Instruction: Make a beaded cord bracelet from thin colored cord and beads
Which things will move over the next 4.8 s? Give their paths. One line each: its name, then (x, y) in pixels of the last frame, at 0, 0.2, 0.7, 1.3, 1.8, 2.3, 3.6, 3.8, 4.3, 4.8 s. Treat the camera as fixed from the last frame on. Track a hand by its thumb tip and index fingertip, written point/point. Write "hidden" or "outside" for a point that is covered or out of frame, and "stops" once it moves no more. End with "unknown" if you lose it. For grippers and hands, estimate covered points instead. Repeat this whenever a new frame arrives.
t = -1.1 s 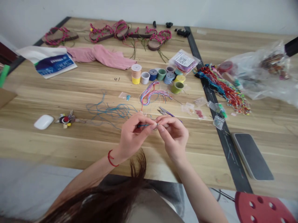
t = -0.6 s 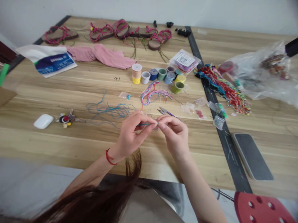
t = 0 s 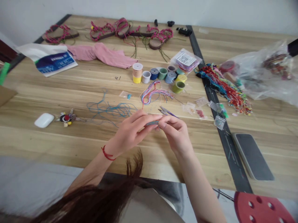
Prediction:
left hand: (154, 126)/(164, 117) (155, 127)/(164, 117) (156, 126)/(159, 122) (151, 126)/(157, 123) (152, 124)/(154, 124) (150, 125)/(155, 123) (149, 125)/(158, 119) (147, 125)/(155, 120) (151, 123)/(157, 116) (148, 121)/(152, 118)
right hand: (159, 123)/(158, 126) (159, 123)/(159, 126) (157, 123)/(157, 126) (157, 123)/(158, 126) (157, 122)/(158, 125) (158, 120)/(156, 125) (156, 119)/(156, 123) (156, 120)/(156, 122) (155, 119)/(153, 122) (153, 117)/(154, 120)

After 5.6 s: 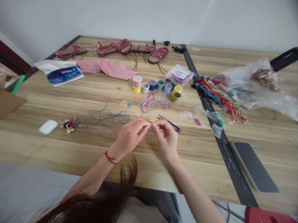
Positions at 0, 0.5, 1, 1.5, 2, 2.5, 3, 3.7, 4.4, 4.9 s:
teal braided cord bracelet: (143, 128) (140, 127) (140, 127) (142, 130) (143, 131) (143, 132) (143, 132) (145, 134) (156, 132) (150, 133)
left hand: (149, 127)/(151, 127) (150, 126)/(150, 128) (150, 126)/(150, 127) (153, 129)/(154, 130) (154, 132)/(153, 133) (155, 132)/(154, 132) (155, 132)/(155, 133) (154, 134)/(156, 133) (153, 137)/(160, 135) (155, 136)/(155, 132)
right hand: (153, 125)/(153, 126) (153, 125)/(152, 126) (159, 125)/(159, 123) (155, 131)/(159, 129) (158, 131)/(158, 131) stops

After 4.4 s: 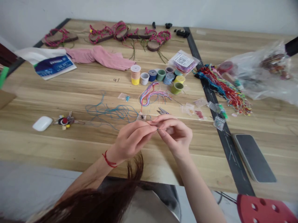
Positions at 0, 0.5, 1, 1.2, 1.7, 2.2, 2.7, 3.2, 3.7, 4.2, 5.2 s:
teal braided cord bracelet: (156, 128) (149, 129) (145, 128) (145, 127) (145, 126) (151, 128) (145, 127) (145, 127) (144, 127) (143, 127) (152, 128)
left hand: (153, 134)/(160, 131) (155, 132)/(155, 128) (154, 127)/(152, 137) (154, 126)/(152, 133) (152, 126)/(149, 135) (151, 126)/(147, 136) (151, 127)/(148, 135) (152, 128)/(149, 136) (150, 128)/(146, 135) (149, 129)/(145, 136) (152, 126)/(148, 136)
right hand: (158, 129)/(159, 131) (158, 129)/(158, 130) (155, 128)/(154, 128) (154, 126)/(153, 125) (155, 126)/(153, 126) (154, 127)/(153, 128) (153, 127)/(153, 127) (154, 127)/(154, 127) (156, 128)/(151, 128) (153, 129)/(151, 129) (154, 129)/(154, 129)

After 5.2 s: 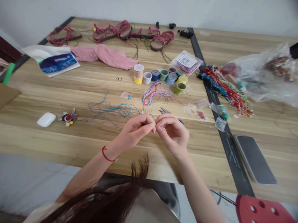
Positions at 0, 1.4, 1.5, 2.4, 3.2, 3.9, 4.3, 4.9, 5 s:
teal braided cord bracelet: (155, 126) (155, 124) (156, 124) (156, 121) (150, 122) (149, 122) (153, 123) stops
left hand: (155, 124)/(151, 134) (154, 123)/(152, 132) (155, 122)/(154, 132) (155, 121)/(156, 129) (155, 122)/(154, 127) (154, 122)/(154, 127) (154, 121)/(155, 126) (150, 115)/(152, 127) (153, 119)/(153, 126)
right hand: (157, 127)/(157, 127) (159, 126)/(157, 124) (160, 126)/(158, 124) (161, 121)/(158, 121) (156, 123)/(156, 121) stops

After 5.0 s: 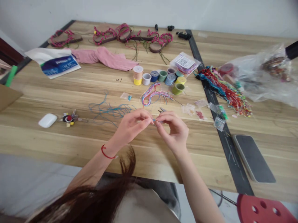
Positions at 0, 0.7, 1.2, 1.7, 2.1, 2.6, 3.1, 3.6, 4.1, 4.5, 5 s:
left hand: (152, 119)/(152, 126) (148, 119)/(153, 123) (151, 123)/(152, 122) (152, 123)/(154, 122) (151, 122)/(154, 123) (158, 128)/(156, 119) (157, 125)/(154, 124) stops

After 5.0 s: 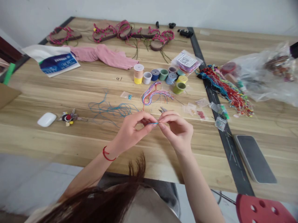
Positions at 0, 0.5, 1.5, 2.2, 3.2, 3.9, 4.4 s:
left hand: (157, 125)/(157, 124) (154, 124)/(153, 122) (154, 121)/(153, 117) (149, 127)/(163, 121) (148, 136)/(154, 129) (149, 135)/(154, 129) (145, 135)/(153, 130)
right hand: (159, 124)/(160, 124) (156, 126)/(155, 126) (154, 126)/(153, 125) (158, 123)/(158, 123) (157, 126)/(158, 128) stops

